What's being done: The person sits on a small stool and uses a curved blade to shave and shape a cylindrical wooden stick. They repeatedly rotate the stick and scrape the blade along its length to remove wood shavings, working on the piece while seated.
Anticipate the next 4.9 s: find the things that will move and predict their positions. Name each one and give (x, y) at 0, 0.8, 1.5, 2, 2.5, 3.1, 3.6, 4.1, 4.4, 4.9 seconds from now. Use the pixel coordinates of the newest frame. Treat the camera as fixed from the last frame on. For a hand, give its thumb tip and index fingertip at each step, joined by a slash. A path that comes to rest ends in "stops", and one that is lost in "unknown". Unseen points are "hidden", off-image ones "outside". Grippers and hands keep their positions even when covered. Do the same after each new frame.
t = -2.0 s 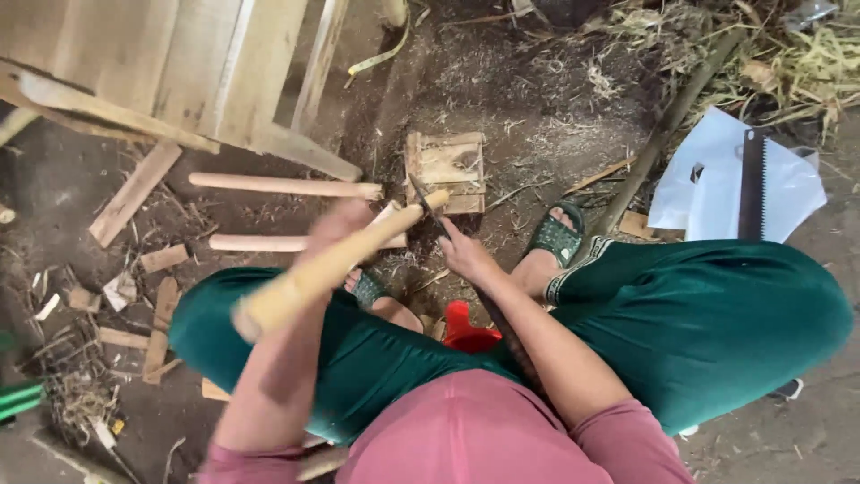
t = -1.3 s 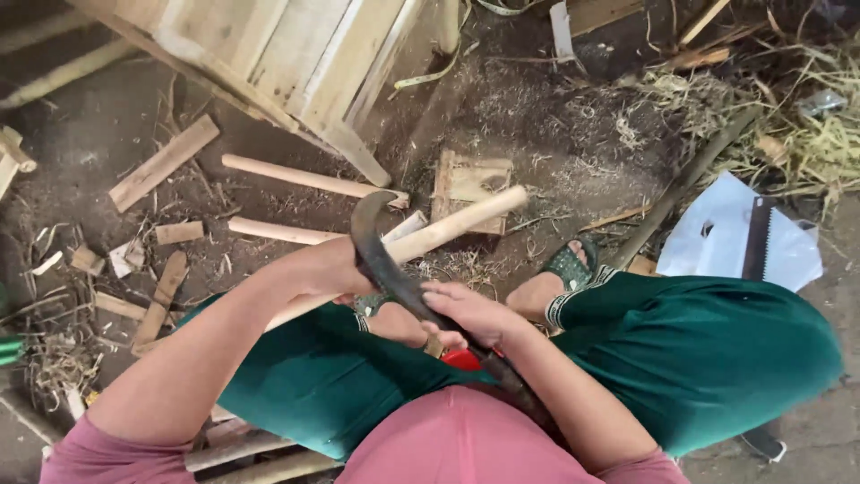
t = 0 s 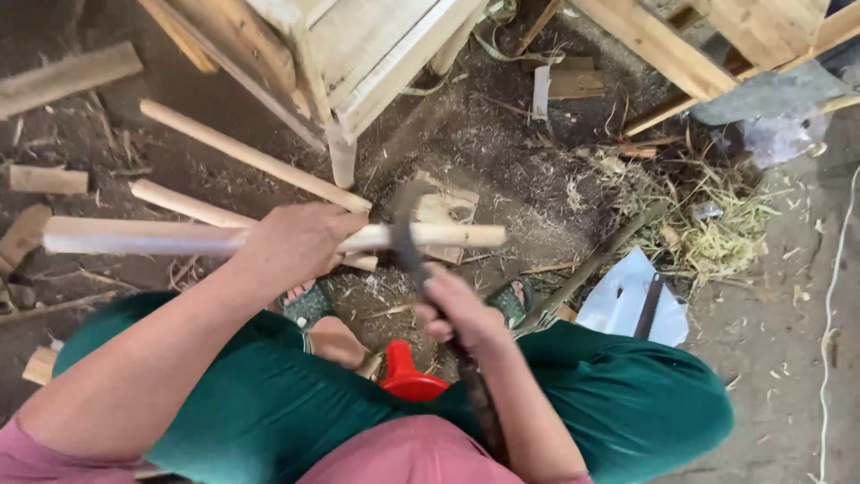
long peeled wooden stick: (275, 239) (299, 245) (257, 250) (263, 243) (241, 249) (284, 238) (273, 243) (256, 245) (266, 259) (248, 250)
curved blade with dark handle: (443, 309) (418, 316) (516, 293) (427, 310) (509, 299) (447, 302) (431, 304) (435, 301) (472, 292) (456, 299)
left hand: (332, 257)/(349, 233) (338, 253)/(359, 234) (325, 265)/(332, 248) (334, 267)/(348, 239) (305, 258)/(330, 242) (353, 258)/(352, 240) (349, 259)/(352, 246) (348, 255)/(349, 241) (350, 264)/(342, 269) (349, 260)/(356, 246)
right hand: (425, 275)/(423, 254) (406, 295)/(395, 287) (510, 244)/(504, 231) (409, 295)/(403, 278) (502, 248)/(491, 234) (437, 285)/(431, 270) (417, 283)/(410, 267) (424, 292)/(412, 279) (461, 260)/(450, 251) (443, 268)/(435, 252)

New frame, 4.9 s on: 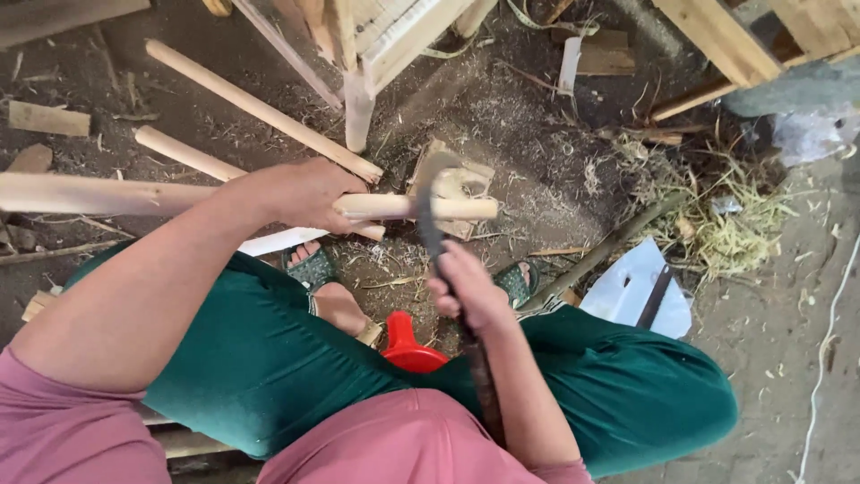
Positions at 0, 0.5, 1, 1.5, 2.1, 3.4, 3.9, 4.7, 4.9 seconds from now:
long peeled wooden stick: (249, 202) (261, 203) (351, 205) (314, 210) (263, 198) (237, 209) (226, 218) (231, 217) (239, 217)
curved blade with dark handle: (454, 285) (511, 289) (531, 278) (408, 306) (464, 285) (496, 288) (499, 283) (473, 285) (526, 284)
left hand: (356, 229)/(363, 215) (320, 228)/(331, 212) (332, 236)/(356, 215) (378, 229)/(411, 171) (349, 219)/(356, 194) (332, 232)/(342, 215) (313, 239)/(327, 229) stops
right hand: (447, 251)/(439, 234) (516, 240)/(509, 229) (546, 255)/(527, 254) (402, 281)/(388, 272) (456, 256)/(445, 246) (494, 249)/(481, 239) (500, 243)/(490, 237) (473, 253)/(491, 205) (531, 240)/(543, 202)

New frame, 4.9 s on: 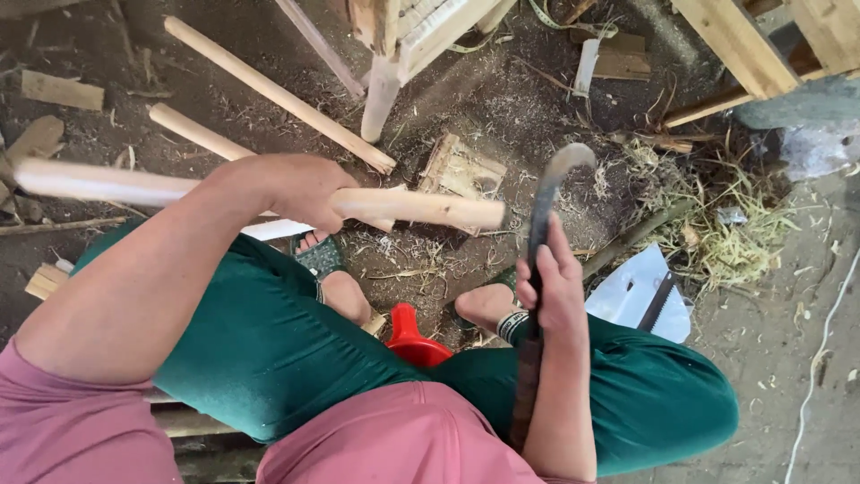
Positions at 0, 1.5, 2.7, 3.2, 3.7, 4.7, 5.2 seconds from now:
long peeled wooden stick: (261, 196) (291, 199) (320, 190) (298, 189) (310, 202) (303, 203) (262, 180)
curved blade with dark handle: (536, 289) (434, 293) (438, 290) (518, 292) (425, 290) (487, 289) (473, 290)
left hand: (331, 230)/(341, 213) (385, 236)/(379, 223) (393, 228)/(385, 215) (358, 224)/(373, 203) (390, 231)/(373, 222) (386, 242)/(366, 224) (369, 235)/(340, 230)
right hand: (546, 247)/(561, 210) (439, 276)/(418, 264) (440, 271)/(421, 261) (529, 267)/(512, 250) (426, 279)/(408, 281) (487, 270)/(507, 219) (469, 280)/(489, 226)

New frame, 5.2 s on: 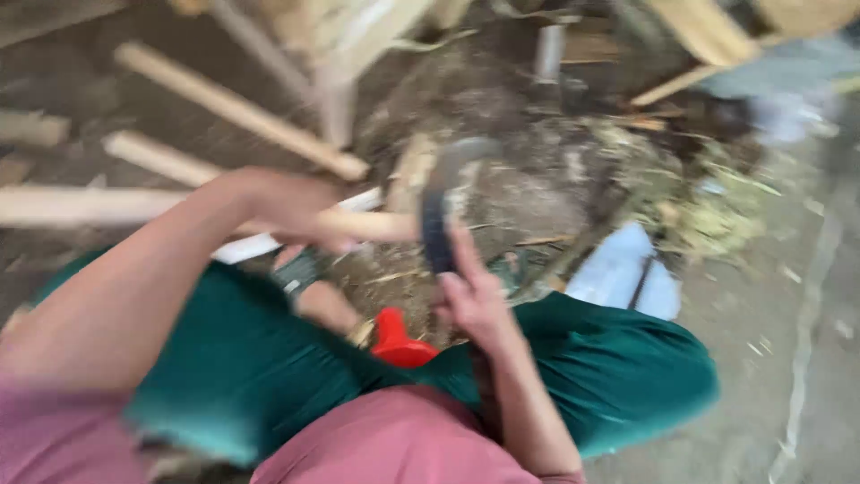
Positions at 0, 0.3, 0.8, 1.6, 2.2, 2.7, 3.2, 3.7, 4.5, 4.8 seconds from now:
long peeled wooden stick: (222, 214) (286, 211) (277, 208) (265, 192) (252, 190) (234, 211) (332, 215) (277, 212) (296, 188) (261, 179)
curved blade with dark handle: (450, 289) (471, 279) (478, 262) (595, 276) (536, 282) (476, 284) (464, 283) (499, 290) stops
left hand: (339, 251)/(310, 249) (352, 247)/(337, 240) (353, 236)/(362, 234) (372, 236)/(358, 207) (343, 223)/(345, 212) (387, 257)/(384, 222) (374, 250)/(382, 227) (359, 238)/(371, 202) (341, 218)/(343, 200) (339, 202)/(340, 177)
right hand: (445, 280)/(457, 224) (468, 269)/(473, 220) (474, 254)/(480, 214) (601, 238)/(633, 198) (543, 240)/(541, 207) (477, 249)/(467, 216) (464, 247)/(469, 206) (501, 246)/(498, 220) (515, 251)/(501, 233) (503, 251)/(490, 235)

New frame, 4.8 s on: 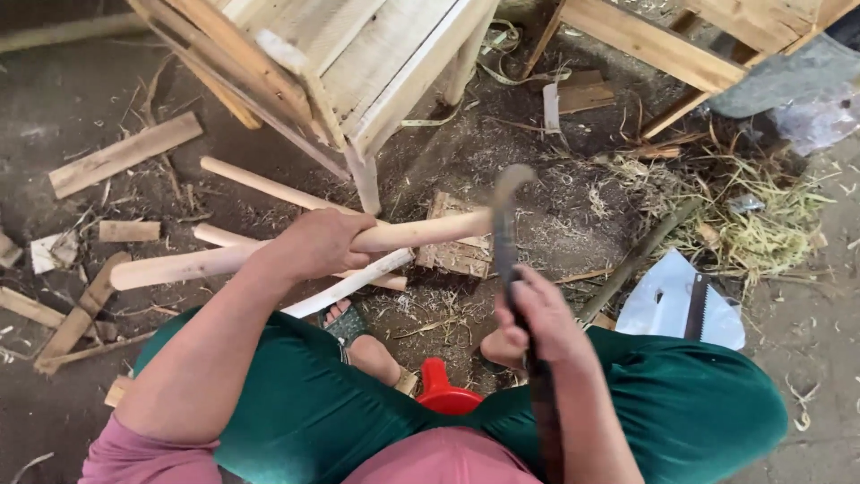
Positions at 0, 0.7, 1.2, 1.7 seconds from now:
long peeled wooden stick: (304, 249) (291, 262) (289, 249) (312, 260)
curved blade with dark handle: (524, 316) (529, 320) (499, 315) (468, 327)
left hand: (367, 258)/(367, 238) (371, 270)/(367, 251) (361, 259)/(357, 242) (373, 272)/(385, 237)
right hand: (516, 280)/(502, 268) (516, 271)/(508, 257) (481, 278)/(476, 257) (459, 300)/(442, 290)

